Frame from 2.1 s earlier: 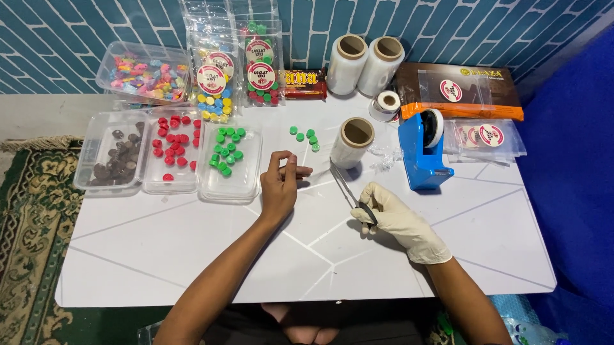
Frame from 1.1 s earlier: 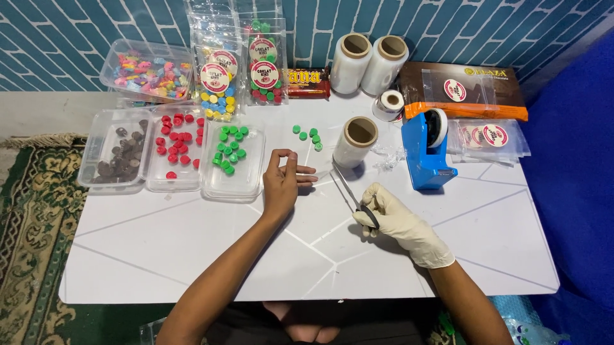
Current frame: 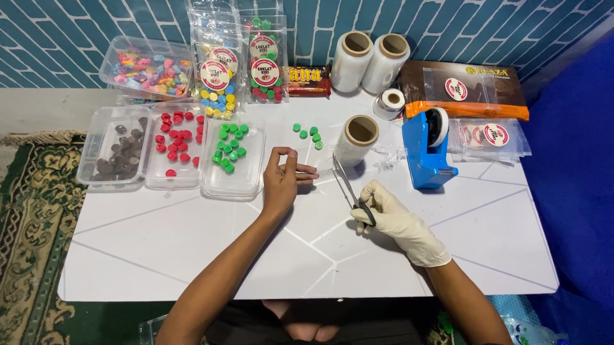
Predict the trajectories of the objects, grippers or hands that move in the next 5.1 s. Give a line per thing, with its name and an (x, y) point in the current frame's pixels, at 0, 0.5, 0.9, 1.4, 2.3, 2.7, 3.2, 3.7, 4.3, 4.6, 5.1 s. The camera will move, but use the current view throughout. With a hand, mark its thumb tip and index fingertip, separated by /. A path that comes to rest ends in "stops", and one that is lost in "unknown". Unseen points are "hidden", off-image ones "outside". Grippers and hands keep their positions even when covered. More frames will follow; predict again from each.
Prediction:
black-handled scissors: (355, 198) (353, 199) (353, 198) (356, 201) (354, 198) (351, 194) (351, 196) (347, 190) (345, 181) (345, 180) (362, 186)
piece of clear plastic film: (325, 174) (323, 174) (325, 174) (323, 174) (325, 174) (324, 175) (324, 175) (323, 175) (324, 176) (324, 176) (316, 194)
left hand: (291, 152)/(294, 154) (289, 152)/(291, 154) (290, 151)/(292, 154) (291, 152)/(293, 156) (290, 151)/(293, 155) (290, 152)/(292, 155) (291, 152)/(293, 155) (291, 153)/(293, 157) (293, 153)/(294, 158) (293, 153)/(294, 158) (297, 165)/(300, 170)
right hand: (351, 213)/(362, 201) (359, 207)/(364, 202) (353, 210)/(362, 199) (358, 213)/(363, 203) (351, 215)/(361, 204) (354, 209)/(360, 201) (350, 211)/(362, 200) (350, 204)/(356, 196) (346, 197)/(351, 188) (344, 193)/(353, 186) (358, 206)/(373, 184)

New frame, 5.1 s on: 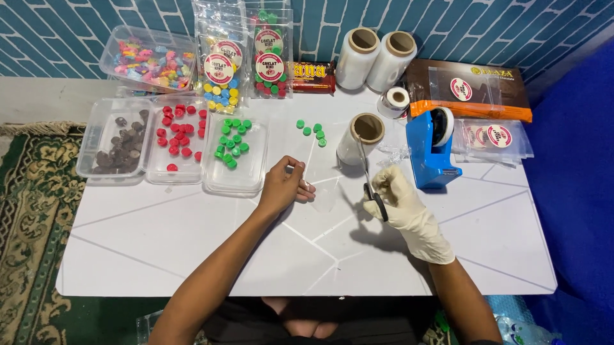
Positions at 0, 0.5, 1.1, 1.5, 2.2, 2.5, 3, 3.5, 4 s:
black-handled scissors: (369, 186) (385, 208) (400, 213) stops
piece of clear plastic film: (319, 192) (315, 193) (322, 193) (319, 193) (339, 196) (338, 191) (341, 192) (342, 189) (357, 188)
left hand: (301, 162)/(304, 168) (306, 164)/(309, 169) (319, 174)/(326, 175) (311, 170)/(319, 172) (330, 205)/(333, 184) (317, 211)/(332, 184) (332, 213)/(336, 188) (334, 204)/(336, 189) (332, 213)/(335, 195)
right hand: (362, 205)/(377, 184) (400, 227)/(399, 214) (367, 200)/(349, 204) (338, 174)/(330, 182) (351, 174)/(344, 183) (353, 174)/(347, 181) (358, 172)/(350, 177) (362, 168)/(355, 174) (369, 166)/(361, 172)

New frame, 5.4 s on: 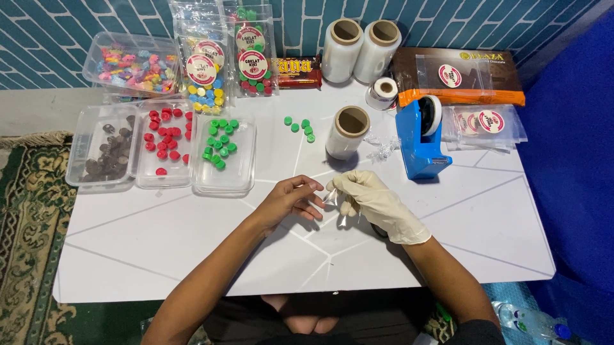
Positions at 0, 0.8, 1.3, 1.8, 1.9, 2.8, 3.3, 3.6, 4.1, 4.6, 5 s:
piece of clear plastic film: (338, 204) (344, 196) (318, 198) (317, 196) (321, 198) (332, 200) (329, 196) (329, 196) (329, 195) (325, 195) (321, 192)
round green candy: (231, 147) (231, 147) (231, 147) (231, 147) (231, 147) (232, 140) (315, 179) (325, 190) stops
left hand: (315, 182)/(323, 190) (339, 178)/(347, 186) (312, 180)/(318, 184) (309, 179)/(312, 188) (303, 177)/(306, 185) (234, 146)/(236, 137) (313, 186)/(316, 172) (321, 194)/(324, 184) (323, 196)/(325, 185) (324, 197)/(322, 179) (315, 183)/(318, 180)
right hand: (332, 178)/(335, 190) (389, 157)/(334, 174) (334, 177)/(321, 186) (327, 181)/(320, 190) (330, 179)/(322, 188) (331, 178)/(324, 187) (329, 177)/(321, 186) (331, 175)/(326, 184) (330, 176)/(326, 186) (324, 186)/(325, 184) (321, 191)/(322, 184)

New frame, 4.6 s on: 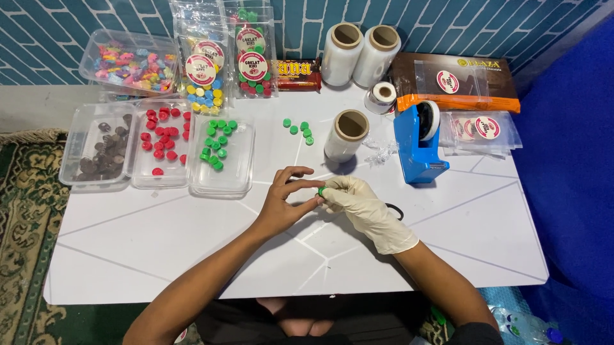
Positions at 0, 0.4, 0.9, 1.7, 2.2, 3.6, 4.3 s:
left hand: (321, 200)/(320, 182) (313, 185)/(315, 183) (324, 204)/(329, 202) (316, 195)/(318, 187) (319, 203)/(324, 199) (312, 198)/(316, 189) (325, 203)/(314, 175)
right hand: (321, 189)/(322, 187) (318, 194)/(319, 187) (323, 193)/(322, 185) (317, 192)/(324, 168) (322, 190)/(325, 169) (320, 197)/(325, 173) (328, 187)/(334, 169)

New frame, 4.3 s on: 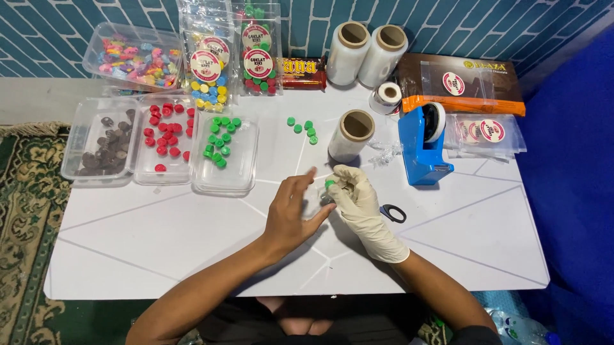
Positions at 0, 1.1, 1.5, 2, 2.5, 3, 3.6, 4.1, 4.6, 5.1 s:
piece of clear plastic film: (326, 194) (326, 185) (325, 187) (325, 189) (327, 190) (323, 187) (327, 189) (317, 185) (309, 185) (320, 197)
round green candy: (330, 184) (330, 183) (322, 187) (321, 191) (324, 189) (324, 187) (321, 189) (317, 183) (314, 176) (327, 189)
left hand: (330, 203)/(319, 175) (330, 205)/(322, 182) (316, 193)/(318, 186) (317, 194)/(319, 186) (319, 201)/(325, 196) (325, 199)/(317, 181) (321, 199)/(323, 197) (308, 188)/(312, 185) (303, 179)/(309, 175) (320, 195)/(322, 186)
right hand: (332, 187)/(339, 169) (330, 185)/(334, 169) (322, 191)/(328, 172) (323, 195)/(331, 171) (325, 190)/(333, 169) (326, 190)/(333, 171) (323, 192)/(329, 174) (327, 188)/(329, 178) (317, 206)/(317, 191) (324, 189)/(321, 179)

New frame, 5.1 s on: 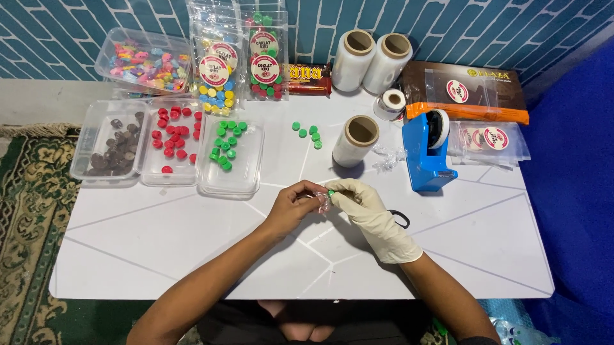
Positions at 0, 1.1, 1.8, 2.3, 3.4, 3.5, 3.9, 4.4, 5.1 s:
round green candy: (331, 193) (327, 199) (326, 206) (327, 204) (326, 201) (327, 206) (326, 204) (324, 202) (323, 199)
left hand: (324, 198)/(326, 190) (318, 204)/(316, 206) (319, 205)/(312, 214) (320, 202)/(314, 216) (317, 204)/(317, 217) (320, 204)/(318, 217) (318, 205)/(324, 212) (316, 202)/(319, 215) (315, 202)/(319, 211)
right hand: (328, 193)/(326, 182) (330, 198)/(329, 189) (328, 207)/(327, 199) (333, 200)/(329, 190) (329, 198)/(327, 187) (331, 196)/(327, 194) (327, 201)/(326, 195) (325, 205)/(324, 197) (325, 205)/(323, 192)

